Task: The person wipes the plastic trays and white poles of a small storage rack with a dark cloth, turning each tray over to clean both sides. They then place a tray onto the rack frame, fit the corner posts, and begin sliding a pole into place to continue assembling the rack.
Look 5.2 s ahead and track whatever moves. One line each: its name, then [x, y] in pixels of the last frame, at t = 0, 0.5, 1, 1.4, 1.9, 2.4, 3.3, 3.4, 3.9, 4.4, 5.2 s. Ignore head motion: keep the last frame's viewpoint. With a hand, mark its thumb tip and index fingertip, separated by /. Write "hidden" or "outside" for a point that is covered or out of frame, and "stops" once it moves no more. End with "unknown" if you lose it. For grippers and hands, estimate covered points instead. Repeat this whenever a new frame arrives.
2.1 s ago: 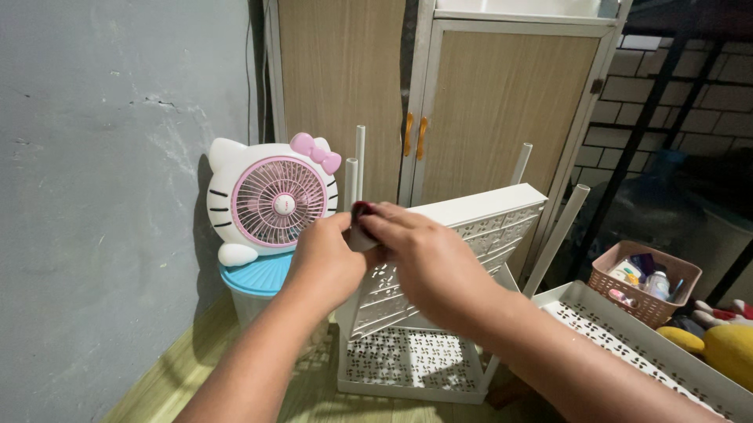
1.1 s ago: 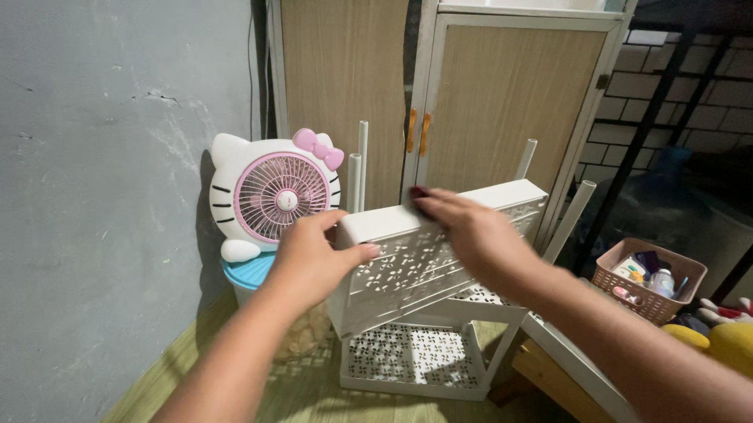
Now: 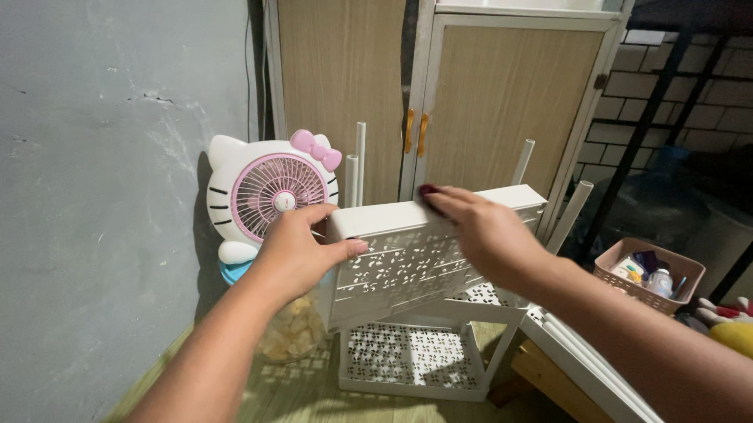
dark red and black cloth: [431, 197] [518, 186] [449, 194] [482, 189] [492, 190] [452, 193] [504, 187] [496, 187] [451, 194] [454, 192] [517, 188]
left hand: [362, 250]/[336, 210] [347, 252]/[327, 211] [352, 245]/[332, 203] [349, 241]/[329, 200] [334, 239]/[316, 205] [338, 238]/[326, 203] [332, 243]/[325, 210] [335, 242]/[328, 211] [345, 243]/[326, 207] [350, 242]/[333, 208] [349, 249]/[332, 215]
right hand: [466, 216]/[437, 195] [537, 198]/[514, 174] [477, 206]/[449, 184] [510, 212]/[484, 180] [518, 213]/[491, 181] [477, 210]/[451, 185] [523, 202]/[497, 175] [520, 204]/[489, 176] [478, 208]/[449, 190] [475, 207]/[453, 187] [535, 210]/[516, 182]

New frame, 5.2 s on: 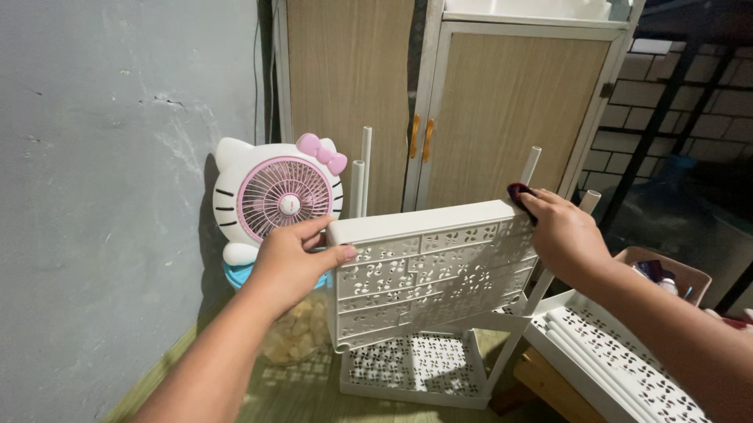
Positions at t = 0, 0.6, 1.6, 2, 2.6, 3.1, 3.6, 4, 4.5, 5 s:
white perforated plastic tray: [433, 270] [438, 270] [443, 273] [455, 268] [438, 272] [444, 269] [444, 269] [452, 270] [432, 272] [431, 275]
dark red and black cloth: [520, 197] [474, 208] [491, 203] [419, 210] [519, 201] [426, 211] [492, 200] [417, 212] [517, 196] hidden
left hand: [353, 255]/[336, 220] [358, 254]/[342, 223] [380, 242]/[363, 242] [389, 243]/[374, 235] [362, 249]/[347, 223] [370, 248]/[356, 228] [370, 253]/[358, 235] [376, 253]/[364, 232] [354, 255]/[338, 222] [360, 254]/[342, 220]
right hand: [538, 219]/[519, 191] [496, 224]/[476, 200] [511, 221]/[486, 190] [455, 230]/[424, 205] [535, 212]/[512, 192] [453, 224]/[428, 202] [508, 217]/[491, 195] [444, 227]/[417, 200] [536, 216]/[515, 190] [506, 224]/[471, 198]

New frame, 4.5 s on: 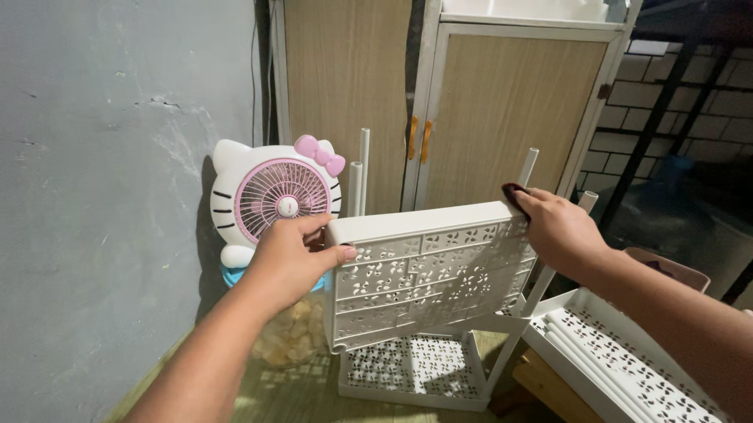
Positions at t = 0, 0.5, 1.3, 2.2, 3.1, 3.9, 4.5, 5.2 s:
white perforated plastic tray: [429, 273] [429, 276] [427, 273] [445, 274] [441, 276] [437, 268] [434, 278] [433, 276]
dark red and black cloth: [514, 196] hidden hidden [446, 204] [434, 264] [453, 234] [434, 280] [449, 319]
left hand: [351, 257]/[335, 223] [357, 255]/[339, 221] [352, 256]/[336, 228] [392, 245]/[377, 235] [384, 205]/[366, 233] [438, 232]/[379, 215] [410, 268]/[359, 243] [406, 276]/[354, 240]
right hand: [532, 217]/[512, 190] [503, 224]/[468, 199] [526, 224]/[493, 192] [478, 234]/[445, 194] [445, 258]/[438, 244] [428, 319]/[453, 239] [444, 313]/[437, 291] [451, 331]/[448, 310]

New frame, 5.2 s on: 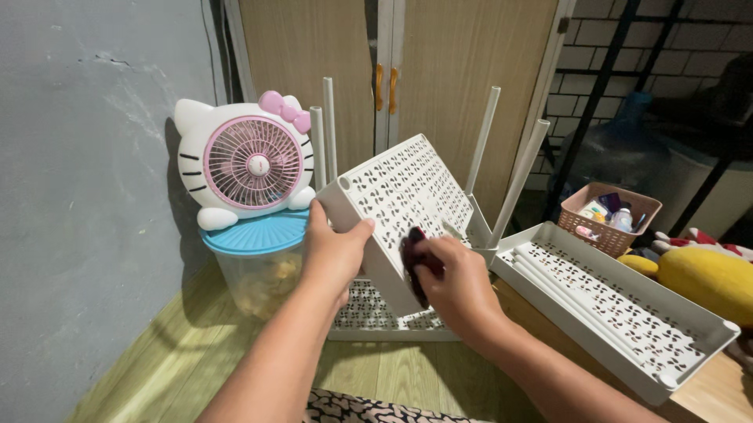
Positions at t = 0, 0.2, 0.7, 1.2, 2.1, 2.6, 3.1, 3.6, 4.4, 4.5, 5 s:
dark red and black cloth: [416, 258] [428, 274] [428, 263] [401, 250] [421, 244] [414, 245] [400, 244] [397, 238] [419, 244] [417, 244] [432, 261]
left hand: [372, 222]/[320, 193] [372, 232]/[314, 195] [361, 233]/[302, 201] [364, 233]/[302, 197] [359, 237]/[305, 202] [363, 237]/[312, 199] [364, 234]/[303, 199] [367, 231]/[306, 196] [365, 231]/[310, 199] [365, 231]/[317, 199] [367, 220]/[325, 193]
right hand: [419, 269]/[415, 250] [430, 278]/[430, 263] [433, 270]/[429, 253] [411, 259]/[397, 246] [430, 249]/[427, 236] [423, 252]/[419, 239] [411, 259]/[403, 245] [408, 248]/[399, 229] [426, 248]/[419, 233] [424, 251]/[418, 235] [435, 262]/[430, 241]

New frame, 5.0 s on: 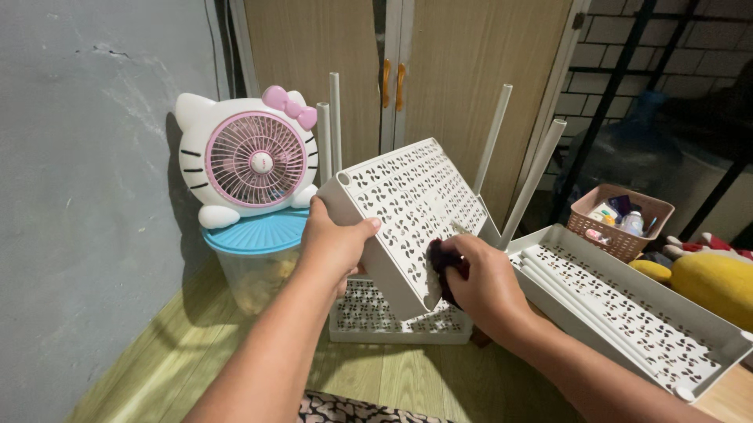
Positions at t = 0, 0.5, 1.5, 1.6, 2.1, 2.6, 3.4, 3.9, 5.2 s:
dark red and black cloth: [444, 264] [446, 260] [400, 222] [421, 216] [401, 217] [387, 222] [422, 196] [419, 192] [391, 156]
left hand: [378, 221]/[336, 193] [377, 223]/[339, 195] [364, 234]/[321, 192] [366, 233]/[314, 194] [366, 236]/[313, 193] [369, 226]/[331, 196] [369, 231]/[326, 194] [370, 234]/[328, 194] [278, 172]/[278, 159]
right hand: [447, 266]/[442, 244] [449, 259]/[443, 236] [410, 230]/[399, 217] [428, 219]/[419, 204] [409, 225]/[400, 212] [399, 234]/[392, 217] [425, 196]/[423, 169] [424, 196]/[418, 170] [407, 195]/[389, 167]

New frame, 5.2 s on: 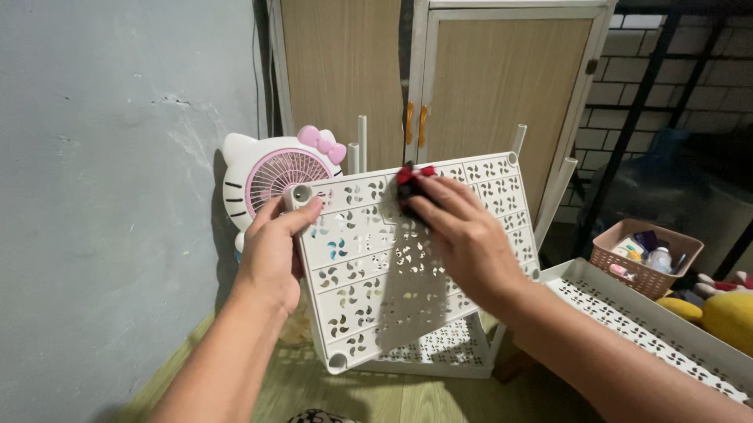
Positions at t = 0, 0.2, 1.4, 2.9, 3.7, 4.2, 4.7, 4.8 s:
white perforated plastic tray: [416, 254] [415, 254] [461, 290] [418, 260] [407, 258] [410, 258] [401, 251] [399, 250]
dark red and black cloth: [412, 188] [466, 173] [462, 189] [457, 193] [448, 219] [463, 231] [499, 219] [464, 227]
left hand: [315, 202]/[314, 191] [301, 206]/[304, 196] [302, 206]/[329, 209] [270, 210]/[297, 208] [260, 217]/[286, 213] [266, 220]/[284, 220] [256, 215]/[280, 214] [255, 218]/[277, 219]
right hand: [427, 222]/[411, 197] [480, 209]/[465, 175] [456, 237]/[467, 184] [484, 231]/[472, 201] [468, 261]/[464, 238] [474, 267]/[476, 249] [506, 244]/[508, 232] [479, 260]/[479, 244]

